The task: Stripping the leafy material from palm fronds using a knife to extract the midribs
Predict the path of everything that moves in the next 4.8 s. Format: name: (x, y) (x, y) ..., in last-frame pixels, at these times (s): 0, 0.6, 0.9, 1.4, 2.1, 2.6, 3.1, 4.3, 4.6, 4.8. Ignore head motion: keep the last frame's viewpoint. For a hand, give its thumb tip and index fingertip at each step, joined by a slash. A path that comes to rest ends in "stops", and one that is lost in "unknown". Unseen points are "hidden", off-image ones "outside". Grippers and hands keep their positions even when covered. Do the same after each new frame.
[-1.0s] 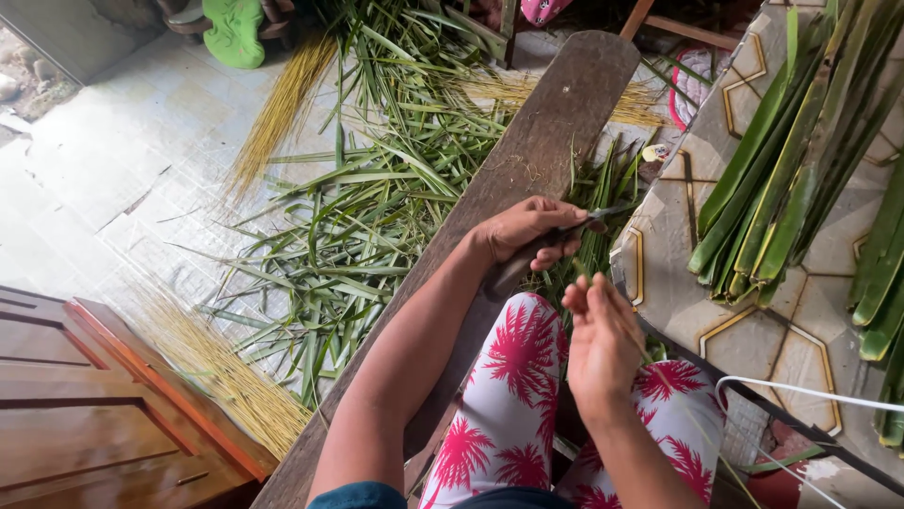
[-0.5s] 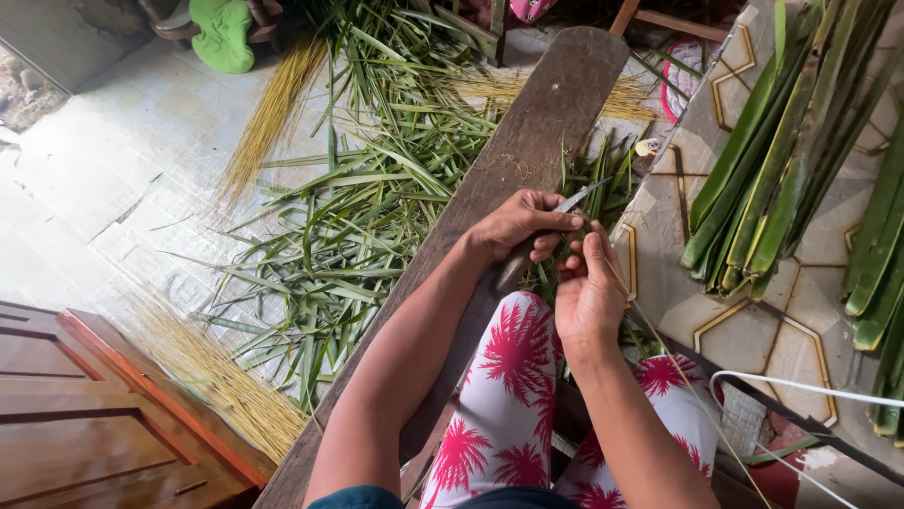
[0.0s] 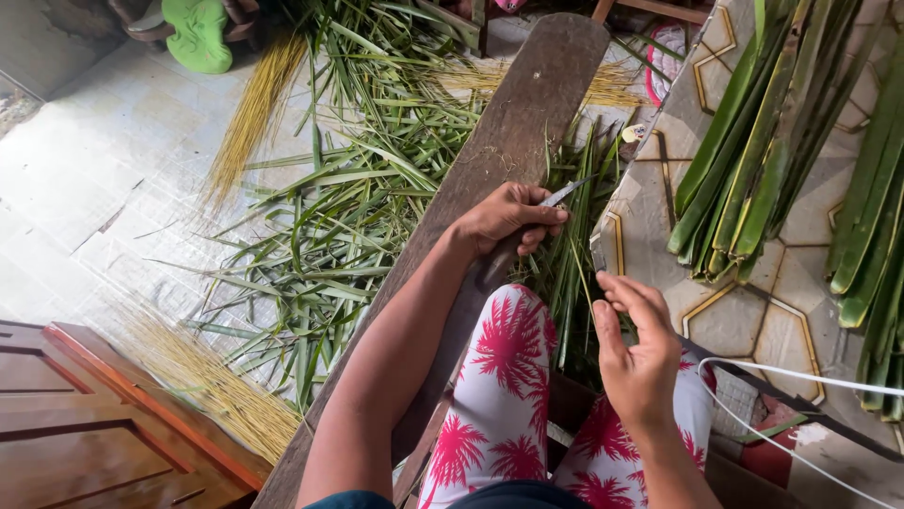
knife with dark wooden handle: (525, 226) (522, 213) (523, 228) (520, 222) (514, 231) (507, 221) (479, 197) (486, 211) stops
thin palm leaf midrib: (593, 308) (580, 321) (577, 303) (575, 282) (575, 286) (573, 287) (565, 291) stops
left hand: (559, 216)/(552, 221) (542, 175)/(549, 171) (554, 193)/(557, 191) (546, 192)/(553, 188) (545, 200)/(549, 200) (535, 190)/(538, 193) (500, 162)/(502, 162) (515, 180)/(520, 175) stops
right hand: (588, 307)/(593, 278) (562, 229)/(553, 222) (565, 225)/(554, 219) (563, 234)/(550, 223) (562, 243)/(548, 234) (560, 244)/(547, 236) (548, 254)/(534, 245) (559, 249)/(552, 235) stops

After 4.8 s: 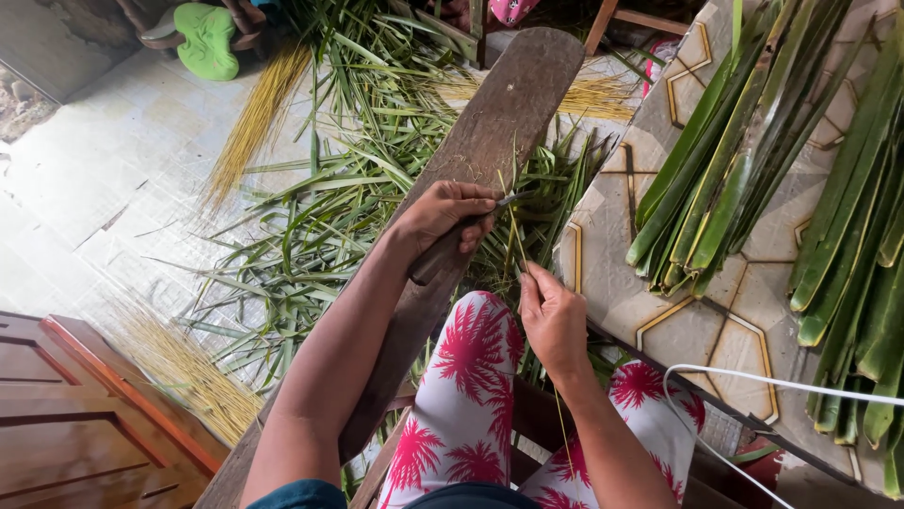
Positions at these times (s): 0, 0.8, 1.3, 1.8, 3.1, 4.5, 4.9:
knife with dark wooden handle: (466, 230) (434, 206) (468, 238) (441, 218) (441, 223) (463, 235) (326, 147)
thin palm leaf midrib: (540, 314) (530, 314) (546, 313) (534, 317) (531, 316) (527, 314) (455, 189)
left hand: (489, 205)/(496, 200) (448, 168)/(454, 155) (495, 212)/(504, 206) (459, 179)/(467, 169) (464, 192)/(473, 177) (506, 235)/(511, 219) (370, 146)/(371, 141)
right hand: (529, 277)/(522, 263) (522, 286)/(516, 274) (534, 276)/(532, 260) (525, 281)/(521, 268) (520, 283)/(510, 272) (518, 277)/(507, 267) (512, 281)/(500, 275)

